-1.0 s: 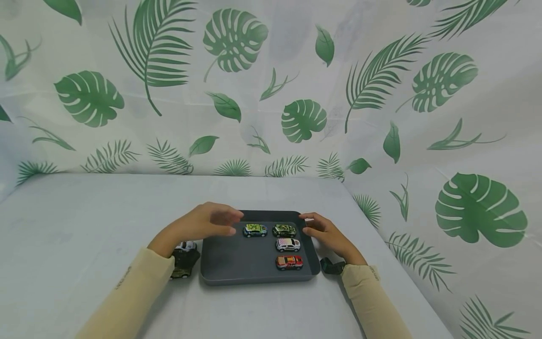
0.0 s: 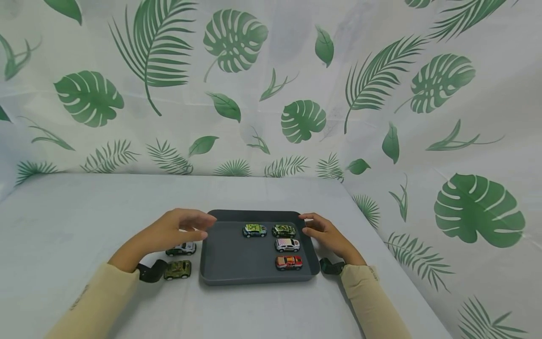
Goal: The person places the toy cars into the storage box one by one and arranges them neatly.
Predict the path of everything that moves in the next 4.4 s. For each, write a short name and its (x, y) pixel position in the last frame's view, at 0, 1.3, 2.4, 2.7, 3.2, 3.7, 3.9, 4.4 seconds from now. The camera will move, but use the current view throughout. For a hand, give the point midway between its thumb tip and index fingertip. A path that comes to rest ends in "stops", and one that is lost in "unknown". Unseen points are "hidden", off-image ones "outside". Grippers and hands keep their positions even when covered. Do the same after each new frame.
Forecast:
white and black toy police car: (181, 249) (181, 249) (181, 248) (180, 246) (180, 240) (183, 233) (187, 232) (194, 233)
left hand: (220, 228) (192, 230) (193, 248) (192, 247) (191, 241) (195, 233) (197, 232) (206, 233)

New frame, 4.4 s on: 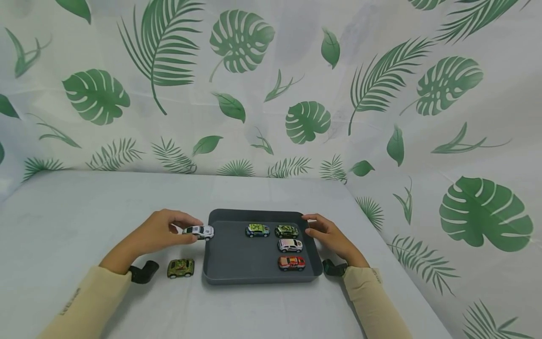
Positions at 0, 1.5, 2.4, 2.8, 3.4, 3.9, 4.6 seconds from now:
white and black toy police car: (199, 232) (228, 224) (249, 221) (256, 223) (262, 233) (263, 241) (262, 244)
left hand: (210, 232) (239, 225) (259, 221) (266, 224) (271, 234) (271, 241) (270, 244)

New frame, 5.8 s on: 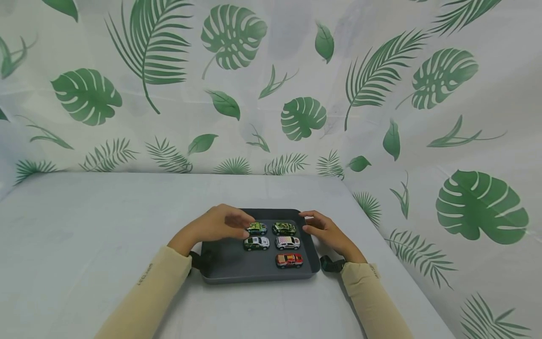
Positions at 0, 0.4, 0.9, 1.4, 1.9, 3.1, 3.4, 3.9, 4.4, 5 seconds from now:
left hand: (260, 228) (253, 229) (241, 230) (229, 233) (216, 239) (197, 256) (195, 259) (194, 264) (193, 266) (191, 257)

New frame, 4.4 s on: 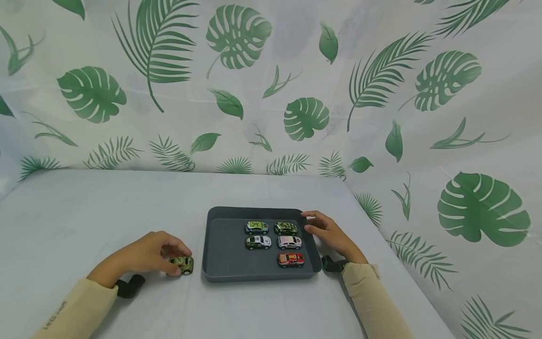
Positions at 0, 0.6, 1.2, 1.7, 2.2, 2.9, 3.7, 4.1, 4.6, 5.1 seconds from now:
olive green camouflage toy car: (180, 265) (179, 254) (188, 248) (196, 250) (207, 253) (224, 254) (242, 256) (250, 257) (260, 256) (263, 258)
left hand: (196, 264) (193, 255) (201, 247) (210, 250) (222, 252) (239, 253) (258, 256) (265, 256) (274, 255) (278, 258)

